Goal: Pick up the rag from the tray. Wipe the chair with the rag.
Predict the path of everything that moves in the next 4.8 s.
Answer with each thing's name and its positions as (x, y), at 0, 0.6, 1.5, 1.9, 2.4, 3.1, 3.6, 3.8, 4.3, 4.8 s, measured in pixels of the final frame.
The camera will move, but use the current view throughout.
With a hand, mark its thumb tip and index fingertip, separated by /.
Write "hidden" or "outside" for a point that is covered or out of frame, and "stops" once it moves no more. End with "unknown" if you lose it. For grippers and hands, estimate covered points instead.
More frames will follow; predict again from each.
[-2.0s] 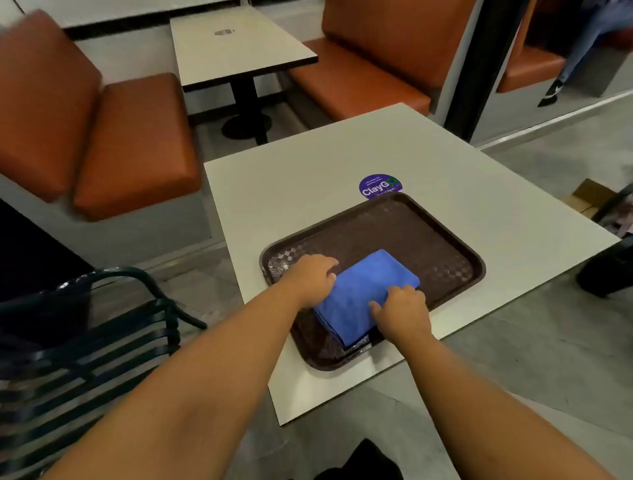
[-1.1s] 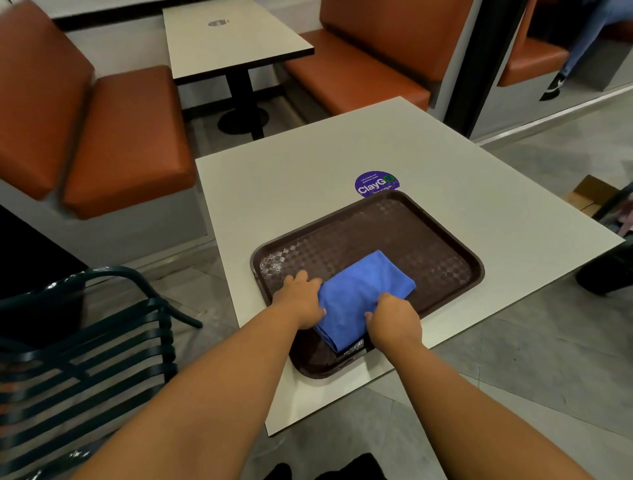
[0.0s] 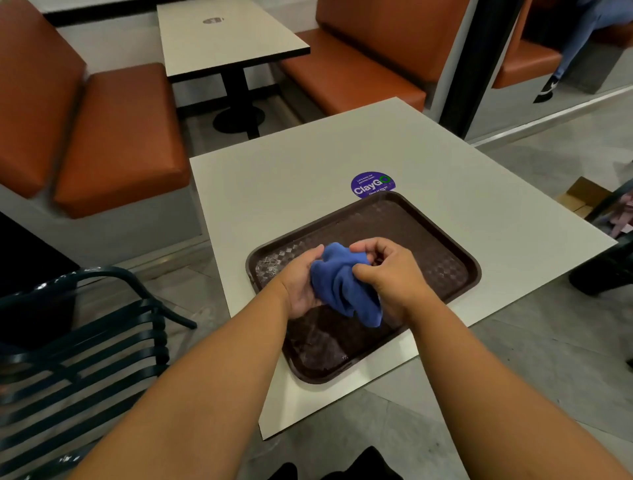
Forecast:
blue cloth rag: (345, 282) (300, 277) (160, 324) (47, 365) outside (121, 426) (94, 455) (86, 452) (29, 476) (51, 462)
left hand: (323, 248)/(345, 262) (279, 269)/(285, 254) (150, 307)/(151, 300) (15, 338)/(15, 325) outside outside outside outside outside outside
right hand: (355, 272)/(350, 252) (315, 264)/(317, 258) (209, 340)/(234, 326) (50, 325)/(27, 337) outside (114, 435)/(118, 431) (79, 456)/(96, 431) (68, 462)/(89, 428) outside/(23, 469) outside/(40, 446)

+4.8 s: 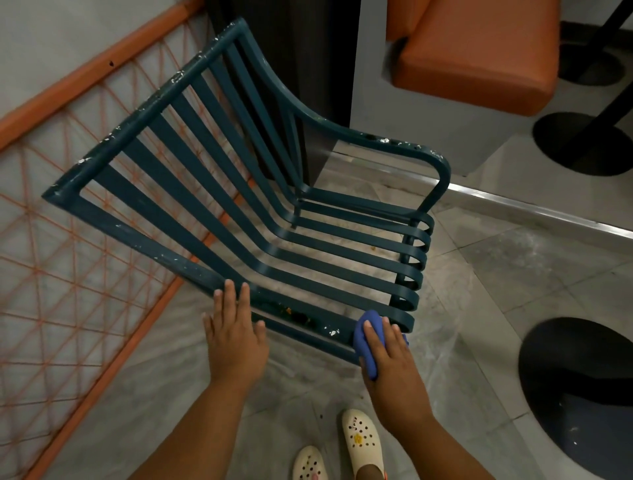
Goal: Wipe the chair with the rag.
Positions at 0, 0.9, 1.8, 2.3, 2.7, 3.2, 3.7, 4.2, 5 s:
blue cloth rag: (372, 340) (332, 328) (321, 329) (331, 329) (360, 334) (370, 346) (370, 341) (275, 311) (285, 311)
left hand: (260, 316)/(239, 282) (255, 332)/(240, 294) (252, 334)/(241, 291) (250, 334)/(240, 289) (245, 337)/(240, 289) (242, 338)/(240, 288) (245, 335)/(241, 288) (231, 343)/(221, 297) (213, 329)/(198, 287)
right hand: (359, 362)/(374, 318) (326, 351)/(330, 308) (322, 355)/(310, 311) (328, 352)/(325, 311) (342, 353)/(357, 311) (364, 377)/(365, 329) (349, 361)/(364, 324) (274, 337)/(267, 296) (286, 340)/(280, 293)

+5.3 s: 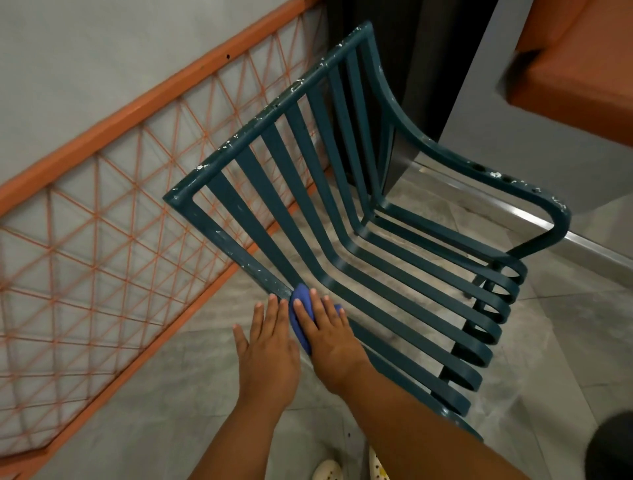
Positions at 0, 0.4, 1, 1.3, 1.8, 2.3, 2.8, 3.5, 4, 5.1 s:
blue cloth rag: (306, 313) (313, 313) (348, 354) (299, 311) (333, 336) (294, 304) (274, 279) (243, 251) (200, 221) (219, 228)
left hand: (289, 329)/(276, 293) (237, 269)/(201, 234) (220, 229)/(167, 195) (207, 217)/(159, 190) (187, 211)/(153, 180) (179, 200)/(158, 174) (172, 200)/(164, 181) (161, 207)/(166, 190) (159, 209)/(166, 190) (153, 206)/(166, 192)
right hand: (313, 345)/(301, 294) (314, 344)/(310, 295) (356, 385)/(342, 338) (311, 338)/(291, 291) (346, 366)/(329, 313) (301, 331)/(294, 283) (270, 307)/(278, 259) (233, 276)/(248, 229) (181, 251)/(202, 199) (205, 249)/(223, 201)

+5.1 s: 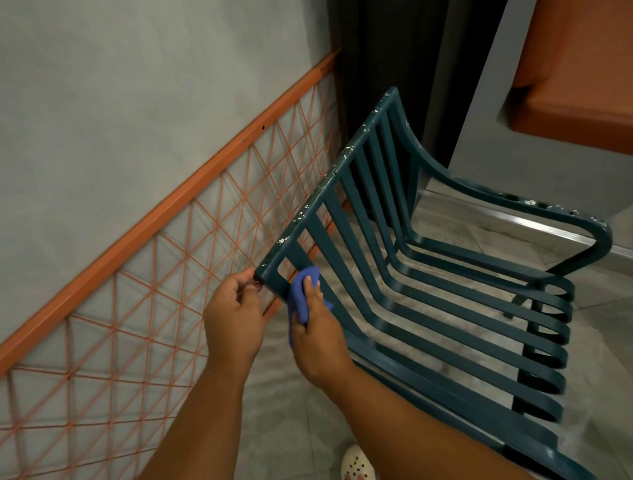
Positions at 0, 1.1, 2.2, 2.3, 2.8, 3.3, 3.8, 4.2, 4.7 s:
blue cloth rag: (305, 295) (284, 249) (292, 240) (302, 222) (287, 231) (302, 218) (304, 209) (294, 218) (303, 201)
left hand: (246, 284)/(255, 269) (223, 269)/(255, 267) (262, 272)/(257, 255) (274, 277)/(258, 250) (284, 281)/(258, 247) (283, 262)/(264, 238) (282, 261)/(263, 236) (283, 264)/(264, 239) (279, 260)/(269, 248)
right hand: (292, 317)/(306, 270) (295, 272)/(271, 242) (306, 266)/(277, 234) (310, 245)/(292, 210) (285, 261)/(263, 232) (316, 247)/(287, 222) (312, 238)/(287, 213) (305, 240)/(278, 225) (288, 225)/(278, 204)

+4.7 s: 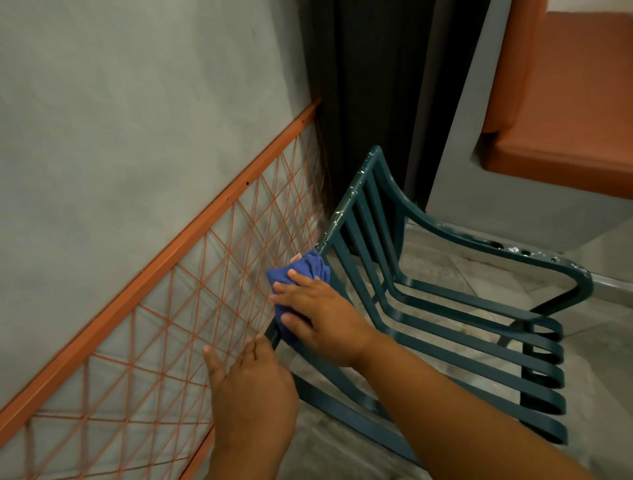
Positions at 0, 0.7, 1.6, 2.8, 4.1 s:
blue cloth rag: (298, 285) (318, 241) (316, 244) (328, 224) (342, 234)
left hand: (275, 354)/(263, 334) (302, 302)/(291, 281) (304, 307)/(283, 279) (312, 257)/(312, 250) (314, 251)/(316, 250)
right hand: (284, 314)/(271, 289) (309, 273)/(297, 248) (331, 267)/(308, 253) (324, 255)/(314, 231) (345, 232)/(354, 213)

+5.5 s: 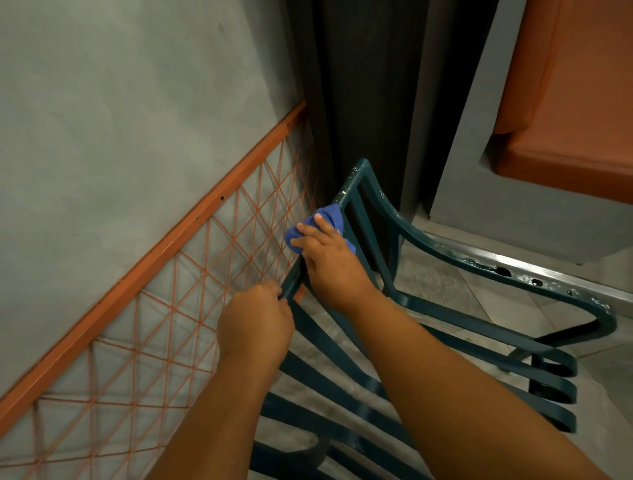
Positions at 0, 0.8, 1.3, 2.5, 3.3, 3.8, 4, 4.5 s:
blue cloth rag: (316, 230) (323, 224) (331, 220) (331, 200) (334, 198) (352, 173) (347, 177) (352, 168)
left hand: (279, 288)/(278, 290) (302, 255)/(298, 264) (301, 257)/(295, 261) (301, 256)/(295, 260) (322, 224)/(318, 228) stops
right hand: (310, 252)/(295, 236) (328, 250)/(312, 228) (333, 247)/(322, 221) (334, 221)/(316, 210) (324, 218)/(316, 201) (334, 189)/(328, 174) (335, 193)/(332, 173) (346, 178)/(340, 165)

